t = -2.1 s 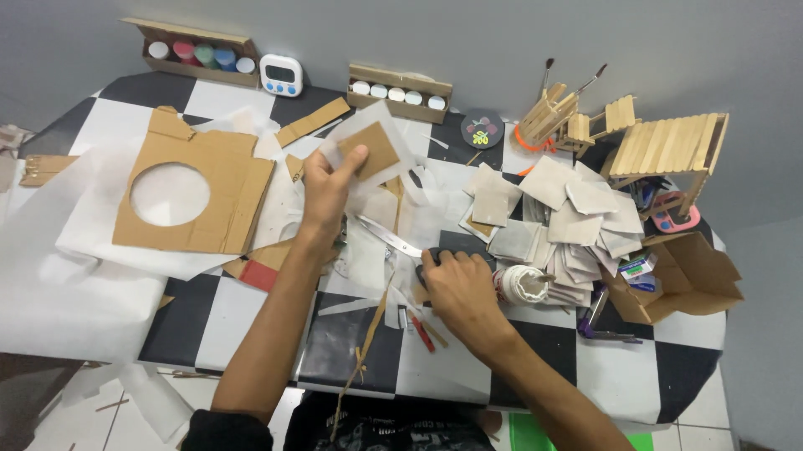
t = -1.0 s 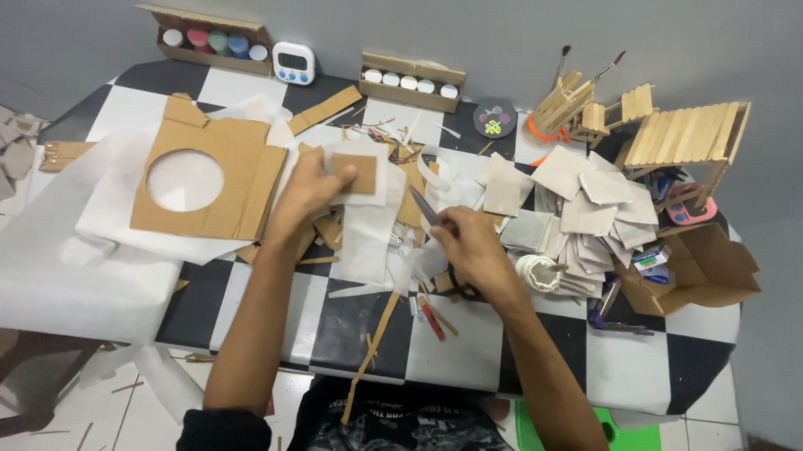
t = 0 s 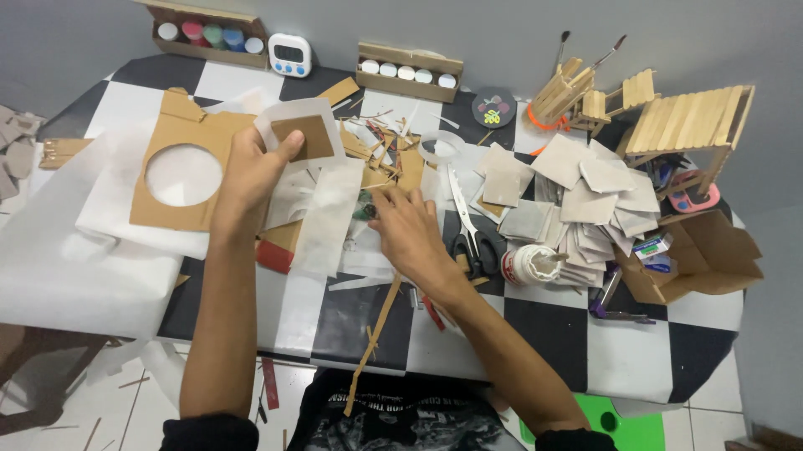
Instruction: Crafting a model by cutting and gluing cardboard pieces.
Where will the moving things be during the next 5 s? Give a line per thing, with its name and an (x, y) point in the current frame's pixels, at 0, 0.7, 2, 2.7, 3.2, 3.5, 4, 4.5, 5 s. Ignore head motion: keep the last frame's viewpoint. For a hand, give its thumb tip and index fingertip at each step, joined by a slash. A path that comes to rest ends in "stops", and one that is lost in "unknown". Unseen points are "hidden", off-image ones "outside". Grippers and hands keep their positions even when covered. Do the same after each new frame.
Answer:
small cardboard square on white paper: (302, 137) (463, 272) (448, 165) (546, 191) (534, 180) (528, 181) (533, 182) (541, 193) (544, 195)
green and metal stapler: (369, 209) (568, 308) (549, 315) stops
small strip of staples: (414, 299) (414, 299) (415, 274) hidden hidden hidden hidden hidden hidden
small green and white staple box: (651, 247) (651, 247) (651, 247) (651, 247) (657, 250) (667, 246) (671, 246) (698, 244) (709, 247)
left hand: (310, 130)/(306, 124) (467, 270)/(445, 261) (448, 161)/(452, 156) (554, 189)/(556, 190) (542, 174)/(546, 172) (534, 178)/(539, 174) (540, 179)/(545, 173) (549, 188)/(554, 183) (550, 192)/(554, 189)
right hand: (371, 225)/(371, 198) (561, 326)/(563, 301) (425, 289)/(414, 281) (711, 264)/(706, 257) (671, 245)/(674, 234) (676, 253)/(686, 250) (662, 267)/(666, 269) (659, 268)/(662, 264) (664, 264)/(672, 273)

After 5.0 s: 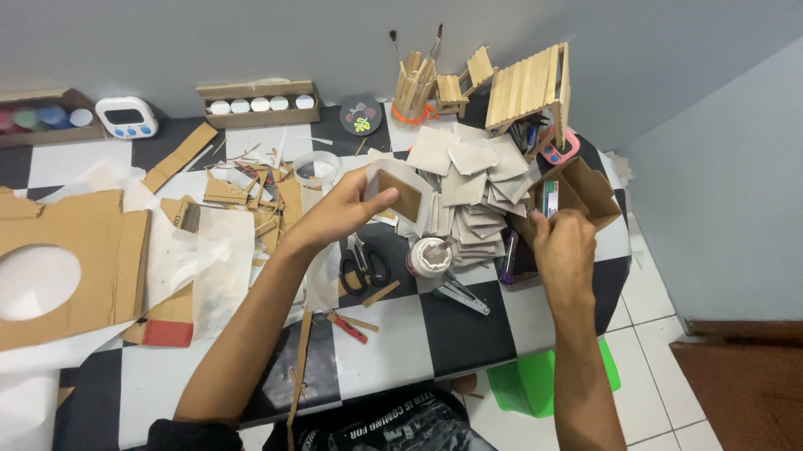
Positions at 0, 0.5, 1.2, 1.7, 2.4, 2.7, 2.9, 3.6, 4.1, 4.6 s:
small cardboard square on white paper: (399, 194) (398, 190) (394, 192) (410, 194) (427, 190) (428, 186) (434, 189) (453, 184) (449, 183) (431, 171)
purple stapler: (509, 263) (509, 263) (509, 263) (508, 268) (546, 208) (578, 202) (570, 198) (552, 195) (547, 195) (539, 197)
left hand: (401, 190)/(407, 185) (403, 185)/(408, 178) (397, 189)/(399, 185) (416, 189)/(419, 185) (436, 185)/(437, 181) (437, 178)/(439, 176) (441, 180)/(444, 177) (461, 176)/(463, 172) (460, 177)/(460, 172) (435, 164)/(434, 158)
right hand: (538, 219)/(547, 225) (542, 220)/(564, 205) (551, 230)/(551, 225) (506, 261)/(525, 268) (559, 223)/(559, 208) (587, 213)/(590, 199) (576, 208)/(576, 196) (545, 191)/(564, 176) (535, 204)/(552, 193) (549, 197)/(554, 193)

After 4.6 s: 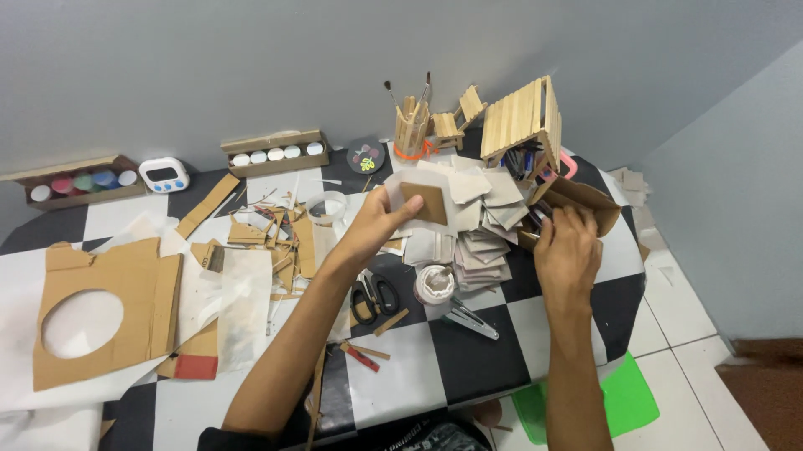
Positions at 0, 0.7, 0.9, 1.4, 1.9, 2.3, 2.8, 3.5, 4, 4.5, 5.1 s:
small cardboard square on white paper: (424, 203) (230, 242) (203, 257) (199, 261) (167, 266) (131, 281) (118, 288) (197, 254) (344, 239) (374, 253) (388, 268)
glue-coated wooden stick: (439, 277) (439, 277) (439, 277) (439, 277) (439, 277) (439, 277) (439, 277) (439, 277) (433, 262) stops
left hand: (426, 197)/(427, 191) (229, 229)/(226, 227) (197, 248)/(195, 246) (195, 249)/(192, 245) (159, 253)/(156, 254) (119, 270)/(115, 271) (101, 274)/(99, 277) (188, 242)/(190, 241) (337, 230)/(344, 226) (366, 245)/(370, 247) (382, 257)/(391, 257)
right hand: (546, 218)/(552, 214) (364, 225)/(356, 217) (356, 201)/(350, 189) (351, 209)/(347, 201) (334, 192)/(323, 182) (260, 229)/(259, 231) (199, 249)/(208, 237) (213, 195)/(207, 191) (413, 255)/(425, 250) (421, 259)/(424, 261) (426, 252)/(428, 253)

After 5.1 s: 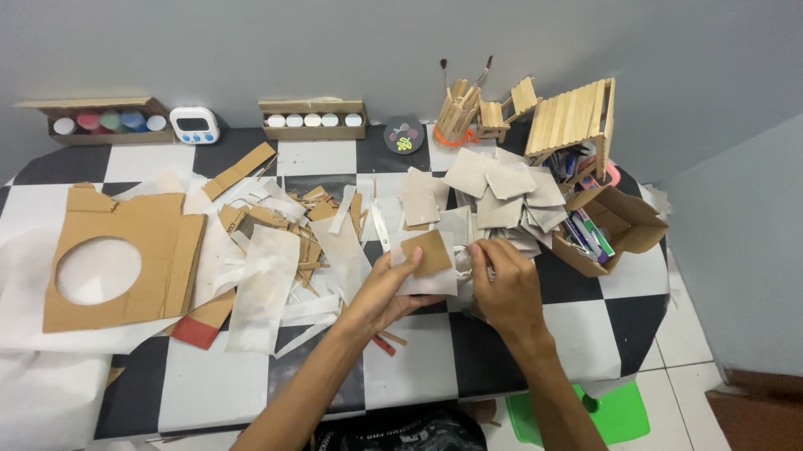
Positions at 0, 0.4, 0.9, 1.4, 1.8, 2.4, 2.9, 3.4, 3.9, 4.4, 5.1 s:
small cardboard square on white paper: (427, 254) (433, 253) (434, 252) (438, 255) (410, 241) (381, 212) (363, 196) (360, 200) (379, 222) (436, 300) (457, 291)
glue-coated wooden stick: (467, 251) (482, 245) (488, 247) (482, 250) (550, 234) (468, 212) (416, 206) (407, 202) (528, 224) (482, 255) (478, 257)
left hand: (425, 243)/(428, 244) (430, 245)/(434, 246) (431, 241)/(435, 242) (436, 243)/(441, 242) (411, 232)/(413, 232) (377, 205)/(381, 197) (359, 192)/(364, 184) (356, 195)/(361, 187) (380, 211)/(382, 209) (436, 296)/(446, 301) (452, 283)/(471, 281)
right hand: (471, 244)/(471, 245) (503, 234)/(493, 235) (506, 248)/(502, 248) (496, 236)/(489, 245) (604, 224)/(587, 224) (509, 228)/(504, 218) (434, 241)/(433, 231) (424, 239)/(422, 226) (553, 255)/(554, 239) (500, 246)/(502, 246) (484, 252)/(490, 256)

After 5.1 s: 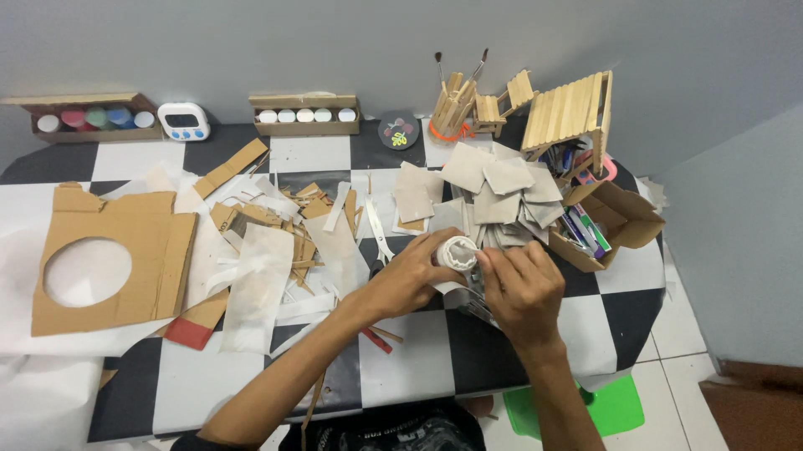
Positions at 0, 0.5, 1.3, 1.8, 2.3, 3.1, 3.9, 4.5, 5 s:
small cardboard square on white paper: (452, 288) (457, 299) (457, 290) (460, 288) (452, 272) (444, 268) (446, 264) (439, 267) (448, 263)
glue-coated wooden stick: (473, 253) (468, 258) (505, 253) (472, 262) (475, 253) (467, 255) (465, 244) (455, 249) (488, 239)
white glue jar: (457, 256) (460, 261) (455, 253) (450, 247) (442, 235) (432, 230) (432, 228) (426, 232) (436, 230)
left hand: (447, 280)/(466, 278) (454, 275)/(474, 285) (447, 267)/(468, 274) (461, 273)/(460, 265) (456, 259)/(453, 252) (447, 249)/(445, 247) (449, 247)/(449, 241) (443, 250)/(443, 246) (439, 253)/(452, 253)
right hand: (478, 249)/(484, 253) (471, 252)/(475, 261) (547, 242)/(537, 247) (478, 263)/(487, 269) (489, 266)/(487, 271) (497, 258)/(488, 262) (490, 240)/(478, 250) (470, 248)/(467, 259) (528, 239)/(518, 239)

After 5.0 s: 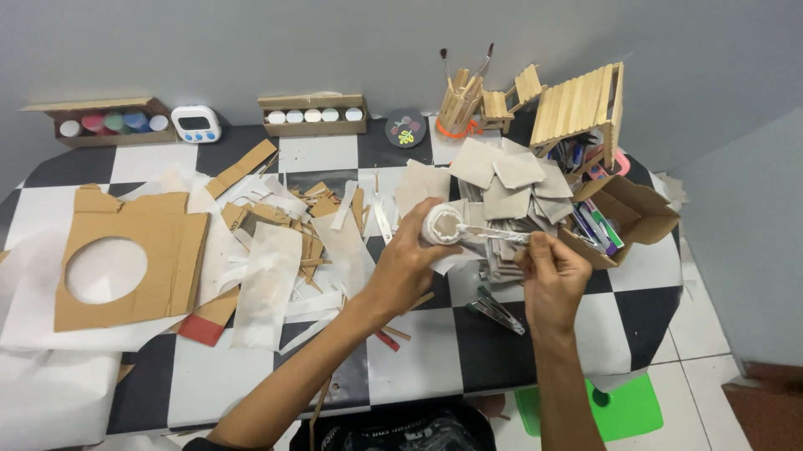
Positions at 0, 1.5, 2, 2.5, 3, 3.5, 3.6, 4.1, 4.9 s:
small cardboard square on white paper: (454, 258) (352, 169) (344, 157) (329, 149) (327, 154) (333, 156) (337, 161) (336, 195) (343, 189)
glue-coated wooden stick: (496, 234) (439, 135) (420, 128) (395, 133) (383, 141) (406, 128) (412, 138) (405, 200) (410, 180)
white glue jar: (442, 225) (440, 254) stops
left hand: (445, 248)/(458, 248) (361, 159)/(358, 161) (352, 145)/(347, 160) (336, 135)/(335, 155) (331, 139)/(332, 157) (340, 140)/(340, 156) (344, 145)/(344, 159) (337, 186)/(332, 200) (351, 177)/(348, 194)
right hand: (537, 234)/(526, 234) (494, 130)/(493, 112) (449, 86)/(439, 75) (420, 91)/(409, 82) (406, 101)/(394, 94) (444, 99)/(437, 96) (454, 110)/(446, 108) (442, 181)/(440, 177) (449, 160)/(445, 156)

